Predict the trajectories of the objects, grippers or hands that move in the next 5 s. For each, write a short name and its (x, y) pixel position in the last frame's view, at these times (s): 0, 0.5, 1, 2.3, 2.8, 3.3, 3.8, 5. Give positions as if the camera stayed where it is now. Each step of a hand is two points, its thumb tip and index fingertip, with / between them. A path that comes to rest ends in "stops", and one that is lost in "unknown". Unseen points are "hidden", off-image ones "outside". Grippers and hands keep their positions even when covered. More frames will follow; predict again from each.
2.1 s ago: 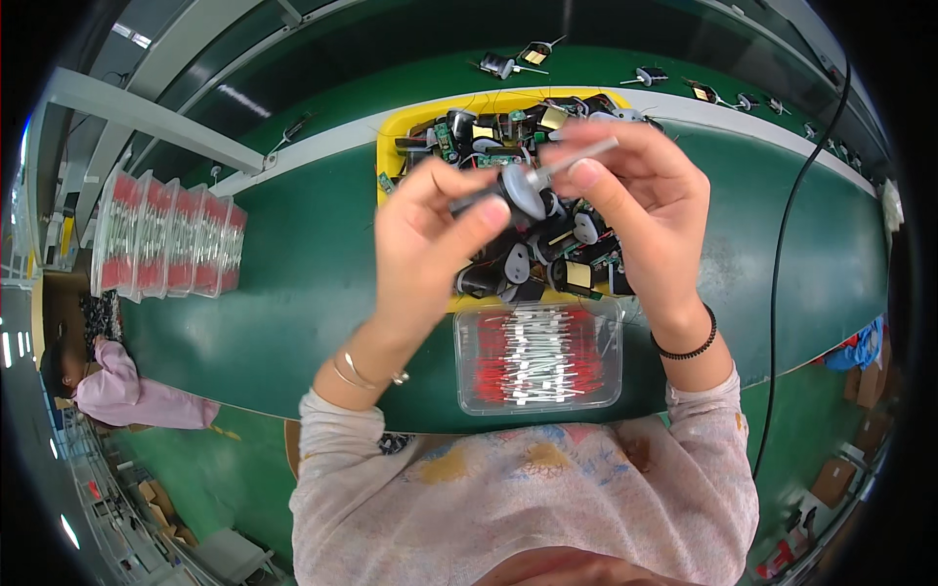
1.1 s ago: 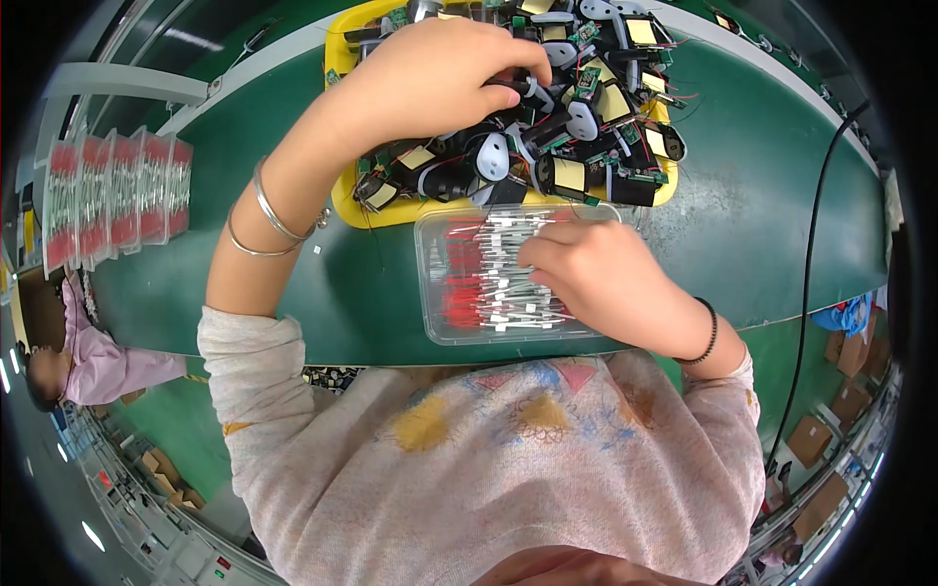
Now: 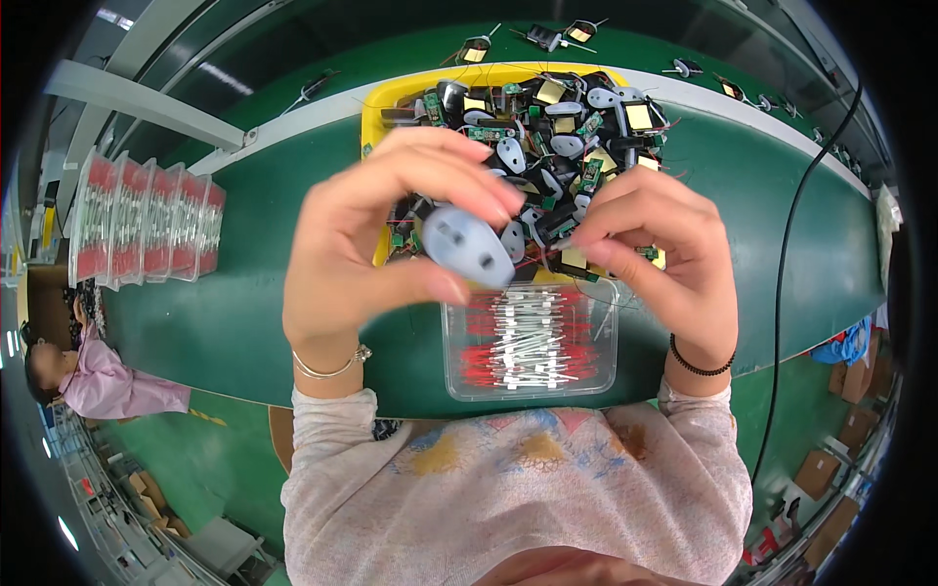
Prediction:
black module with gray cap: (463, 243) (524, 279) (542, 257) (552, 264) (546, 257) (549, 252) (555, 259) (544, 241)
white rod with red wires: (569, 242) (619, 224) (683, 314) (701, 284) (673, 341) (653, 335) (634, 325) (603, 226)
left hand: (472, 312)/(485, 215) (540, 351)/(550, 269) (562, 290)/(550, 222) (561, 290)/(553, 234) (555, 278)/(541, 224) (553, 269)/(538, 222) (554, 281)/(544, 234) (542, 264)/(519, 233)
right hand: (600, 250)/(591, 240) (604, 233)/(608, 177) (645, 343)/(687, 292) (650, 294)/(694, 262) (598, 337)/(672, 319) (594, 334)/(663, 321) (593, 324)/(632, 312) (602, 253)/(603, 201)

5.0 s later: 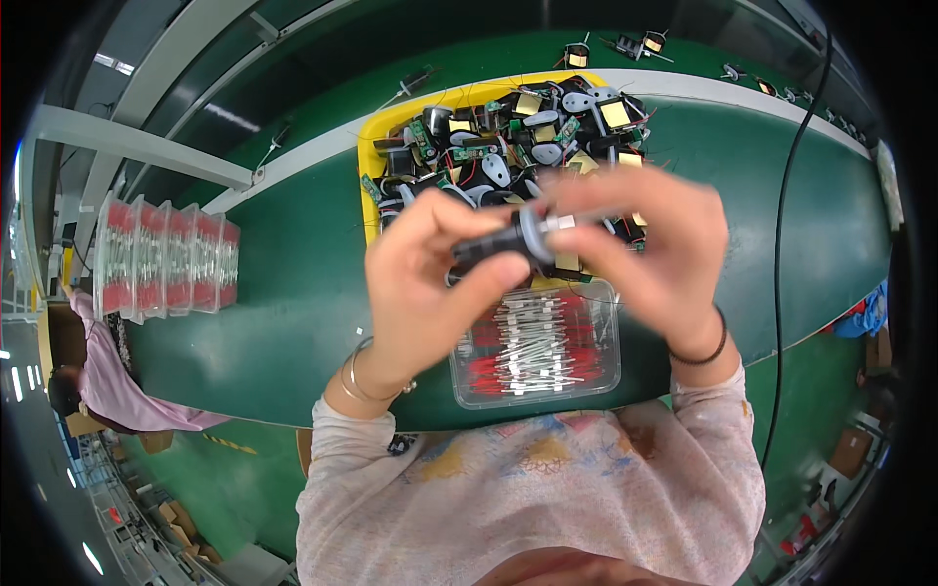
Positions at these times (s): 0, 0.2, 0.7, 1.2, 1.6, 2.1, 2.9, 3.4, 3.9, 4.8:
black module with gray cap: (510, 243) (492, 195) (443, 70) (590, 55) stops
white rod with red wires: (561, 223) (538, 142) (479, 32) (492, 48) stops
black module with gray cap: hidden hidden hidden hidden (489, 130) (479, 118) (498, 240) (453, 190) (516, 276) (520, 262)
white rod with red wires: hidden hidden hidden hidden hidden hidden (524, 299) (560, 230) (603, 200) (652, 265)
left hand: (519, 266)/(494, 240) (484, 214)/(465, 197) (454, 72)/(442, 69) (477, 111)/(474, 93) (484, 166)/(490, 131) (473, 133)/(487, 92) (499, 257)/(491, 202) (462, 220)/(485, 176) (520, 314)/(535, 270) (528, 271)/(522, 223)
right hand: (574, 249)/(564, 199) (540, 143)/(524, 98) (636, 76)/(628, 24) (738, 115)/(714, 59) (670, 244)/(650, 197) (531, 354)/(522, 341) (539, 320)/(536, 301) (576, 241)/(577, 227) (596, 214)/(596, 185) (610, 275)/(635, 236)

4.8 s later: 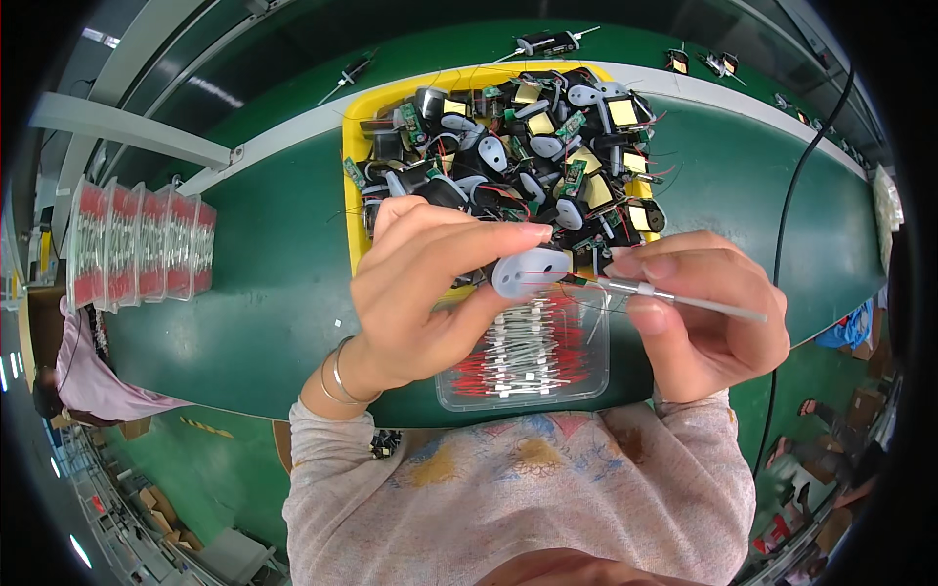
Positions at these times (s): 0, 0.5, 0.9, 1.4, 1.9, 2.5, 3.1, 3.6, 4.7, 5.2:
black module with gray cap: (522, 272) (519, 272) (517, 262) (521, 262) (525, 283) (509, 284) (482, 314) (470, 310) (450, 239) (427, 252)
white rod with red wires: (671, 297) (674, 298) (634, 343) (624, 346) (592, 314) (559, 282) hidden hidden (555, 193) (566, 233)
left hand: (528, 281)/(528, 232) (515, 276)/(518, 227) (500, 269)/(511, 224) (502, 268)/(513, 222) (503, 278)/(522, 233) (506, 308)/(489, 275) (517, 301)/(498, 281) (532, 298)/(499, 270) (486, 241)/(464, 211) (509, 242)/(481, 222)
right hand: (626, 304)/(657, 265) (622, 298)/(651, 262) (585, 314)/(631, 295) (574, 318)/(620, 305) (563, 296)/(577, 278) (589, 324)/(583, 271) (584, 291)/(562, 268) (582, 265)/(581, 253) (525, 221)/(527, 163) (536, 204)/(537, 176)

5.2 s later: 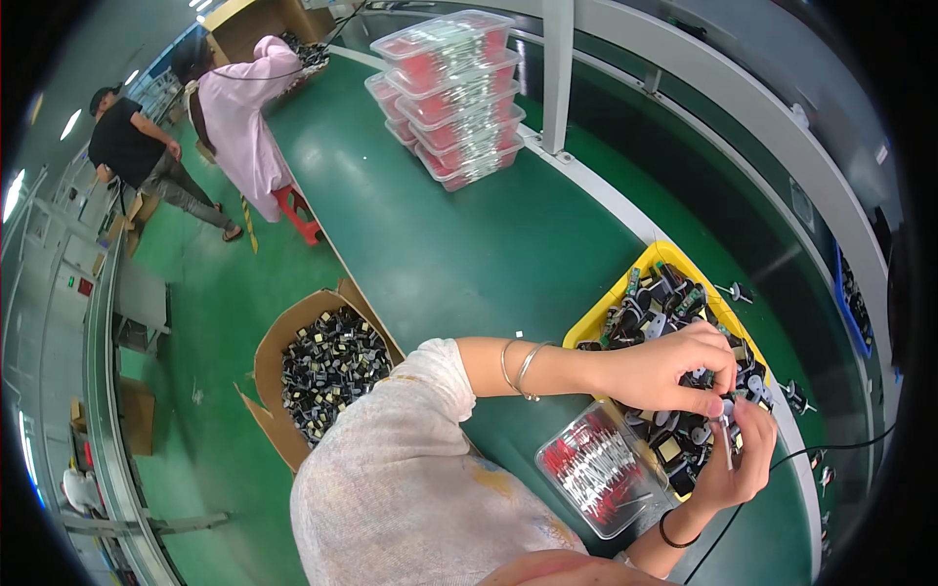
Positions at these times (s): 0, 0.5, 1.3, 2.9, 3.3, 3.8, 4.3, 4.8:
black module with gray cap: (711, 393) (736, 313) hidden (784, 335) stops
white rod with red wires: (727, 437) hidden hidden (777, 321) stops
black module with gray cap: hidden hidden (713, 316) (686, 432) (698, 420) stops
white rod with red wires: hidden hidden hidden (763, 458) (745, 494) (740, 490) (725, 496) (714, 495)
left hand: (712, 418)/(709, 399) (734, 323)/(732, 313) (713, 316)/(719, 303) (668, 474)/(698, 441) (688, 443)/(722, 409) (689, 436)/(720, 417) (692, 435)/(721, 406) (689, 436)/(722, 405)
right hand: (721, 414)/(741, 406) (753, 438)/(787, 429) (758, 521)/(781, 495) (745, 450)/(763, 440) (731, 482)/(755, 482) (725, 472)/(753, 467) (707, 472)/(746, 478) (699, 468)/(740, 481)

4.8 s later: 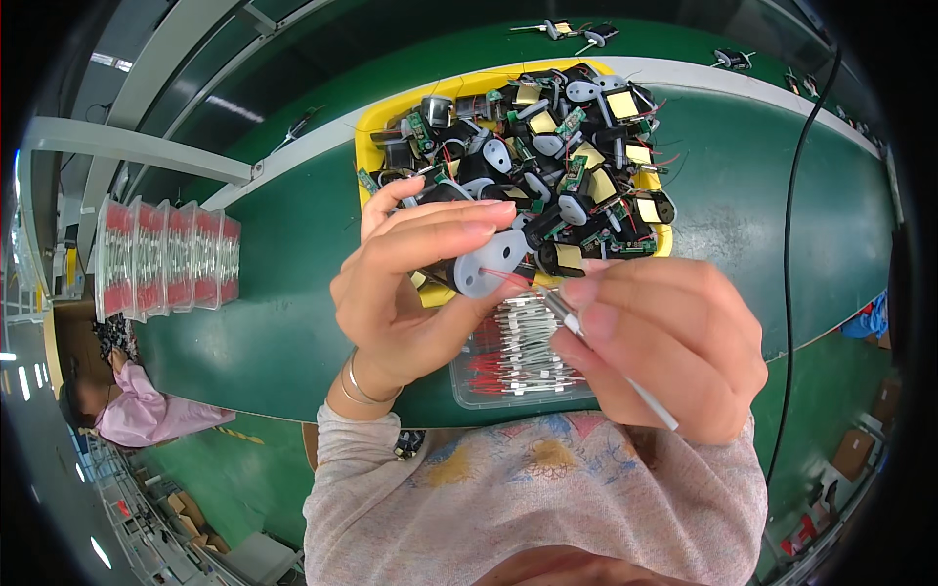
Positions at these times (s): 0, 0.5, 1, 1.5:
black module with gray cap: (484, 265) (484, 271) (491, 269) (500, 323)
white rod with red wires: (598, 352) (581, 361) (541, 270) (548, 322)
left hand: (522, 273)/(477, 226) (519, 280)/(476, 234) (513, 304)/(472, 249) (504, 344)/(483, 309)
right hand: (552, 319)/(609, 313) (548, 326)/(596, 332) (577, 293)/(575, 264) (584, 313)/(558, 316)

